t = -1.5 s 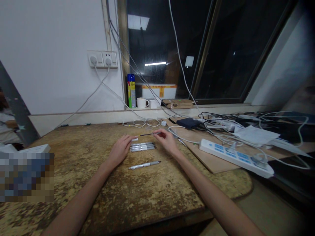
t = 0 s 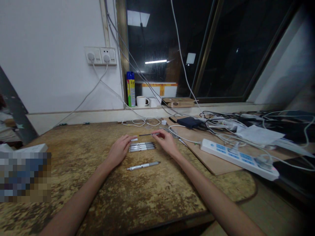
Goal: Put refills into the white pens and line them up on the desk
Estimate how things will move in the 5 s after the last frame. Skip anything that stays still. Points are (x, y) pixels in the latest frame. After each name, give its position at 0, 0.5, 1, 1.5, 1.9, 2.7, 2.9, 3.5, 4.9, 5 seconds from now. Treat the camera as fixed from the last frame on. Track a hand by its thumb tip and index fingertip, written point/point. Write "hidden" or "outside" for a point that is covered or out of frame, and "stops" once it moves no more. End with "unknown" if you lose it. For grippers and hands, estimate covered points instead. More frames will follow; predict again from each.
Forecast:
right hand: (154, 135)/(152, 134) (155, 133)/(153, 133) (157, 131)/(154, 135) (157, 130)/(154, 136) (156, 131)/(154, 137) (154, 136)/(152, 135) (154, 136)/(152, 136) (151, 138)/(149, 138) (156, 135)/(152, 134) (156, 134)/(153, 134)

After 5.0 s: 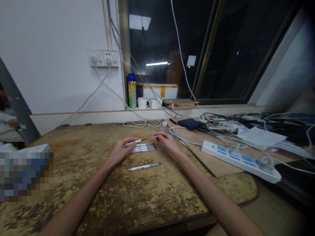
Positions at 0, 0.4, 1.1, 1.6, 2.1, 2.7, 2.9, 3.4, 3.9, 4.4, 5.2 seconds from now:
white pen with grey grip: (135, 142) (136, 142) (139, 143) (139, 144) (140, 144) (140, 145) (140, 145) (140, 145) (140, 144) (141, 142) (164, 137)
left hand: (137, 143)/(140, 141) (137, 143)/(140, 141) (140, 144)/(143, 142) (141, 145)/(143, 143) (142, 146)/(144, 144) (142, 147)/(144, 144) (143, 147)/(145, 145) (142, 147)/(145, 145) (143, 145)/(140, 140) (144, 144)/(146, 142) (136, 140)/(138, 142)
right hand: (157, 135)/(154, 135) (155, 136)/(153, 136) (148, 141)/(146, 141) (149, 141)/(147, 141) (150, 139)/(146, 142) (149, 141)/(146, 142) (149, 141)/(146, 143) (148, 142)/(145, 143) (149, 141)/(145, 141) (147, 138)/(144, 138) (171, 123)/(170, 131)

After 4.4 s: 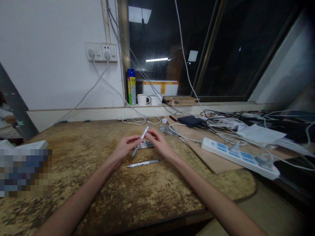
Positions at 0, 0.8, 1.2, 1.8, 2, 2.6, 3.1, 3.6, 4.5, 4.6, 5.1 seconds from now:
white pen with grey grip: (141, 139) (163, 134) (163, 133) (163, 134) (164, 133) (164, 133) (163, 135) (164, 133) (164, 133) (164, 133) (162, 131)
left hand: (144, 141)/(145, 138) (135, 137)/(137, 139) (133, 137)/(135, 139) (133, 137)/(135, 139) (133, 137)/(135, 139) stops
right hand: (146, 135)/(144, 135) (171, 119)/(170, 128) (170, 121)/(170, 127) (172, 121)/(170, 125) (172, 120)/(170, 124) (172, 120)/(170, 124) (171, 121)/(169, 123) (173, 120)/(169, 123) (172, 120)/(168, 123) (172, 120)/(168, 123) (164, 122)/(162, 123)

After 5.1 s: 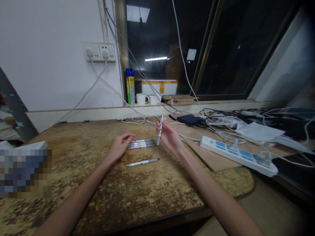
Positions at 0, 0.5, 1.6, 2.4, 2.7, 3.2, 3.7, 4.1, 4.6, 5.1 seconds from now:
white pen with grey grip: (160, 130) (140, 140) (141, 160) stops
left hand: (134, 137)/(137, 138) (142, 143)/(143, 138) (133, 164)/(133, 163) (135, 161)/(135, 161) (130, 146)/(129, 148) (129, 148)/(130, 149) (139, 147)/(139, 146) (140, 147)/(141, 145) (137, 144)/(138, 147) (137, 142)/(137, 148)
right hand: (163, 121)/(160, 122) (143, 141)/(144, 140) (147, 159)/(146, 160) (148, 163)/(147, 158) (154, 144)/(153, 143) (153, 148)/(153, 147) (147, 145)/(147, 145) (145, 143)/(145, 143) (146, 144)/(146, 147) (144, 142)/(145, 144)

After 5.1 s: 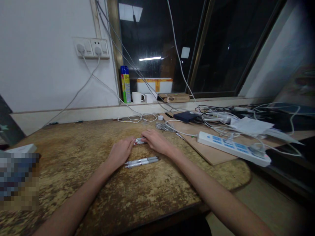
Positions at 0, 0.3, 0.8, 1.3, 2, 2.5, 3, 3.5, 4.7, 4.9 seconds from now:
white pen with grey grip: (139, 140) (137, 141) (137, 141) (137, 140) (135, 142) (135, 141) (129, 140) stops
left hand: (134, 141)/(134, 147) (135, 141)/(134, 148) (135, 141)/(136, 144) (135, 142)/(136, 144) (135, 143)/(137, 145) (135, 142)/(137, 143) (133, 140)/(137, 138) stops
right hand: (141, 140)/(142, 143) (139, 143)/(141, 141) (139, 143)/(140, 143) (139, 142)/(139, 141) (137, 143)/(136, 144) (142, 143)/(141, 140) (147, 134)/(145, 133) (148, 133)/(147, 135) (144, 135)/(143, 144) (147, 131)/(144, 143)

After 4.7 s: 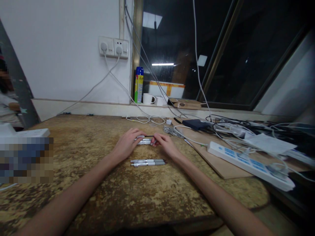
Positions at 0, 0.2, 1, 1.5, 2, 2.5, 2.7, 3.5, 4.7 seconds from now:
white pen with grey grip: (140, 136) (139, 137) (134, 135) (133, 138) (135, 141) (134, 140) (135, 140) stops
thin black pen refill: (148, 136) (148, 136) (155, 134) (156, 136) (161, 133) (157, 134) (156, 136) (156, 136) (160, 132)
left hand: (144, 138)/(147, 137) (143, 138)/(146, 137) (137, 136)/(140, 133) (136, 139)/(138, 138) (139, 142)/(141, 140) stops
right hand: (154, 134)/(152, 144) (158, 131)/(153, 143) (166, 132)/(163, 140) (166, 136)/(163, 141) (173, 130)/(169, 139) (167, 135)/(164, 141) (165, 137)/(163, 142) (167, 137)/(164, 136) (172, 131)/(166, 141)

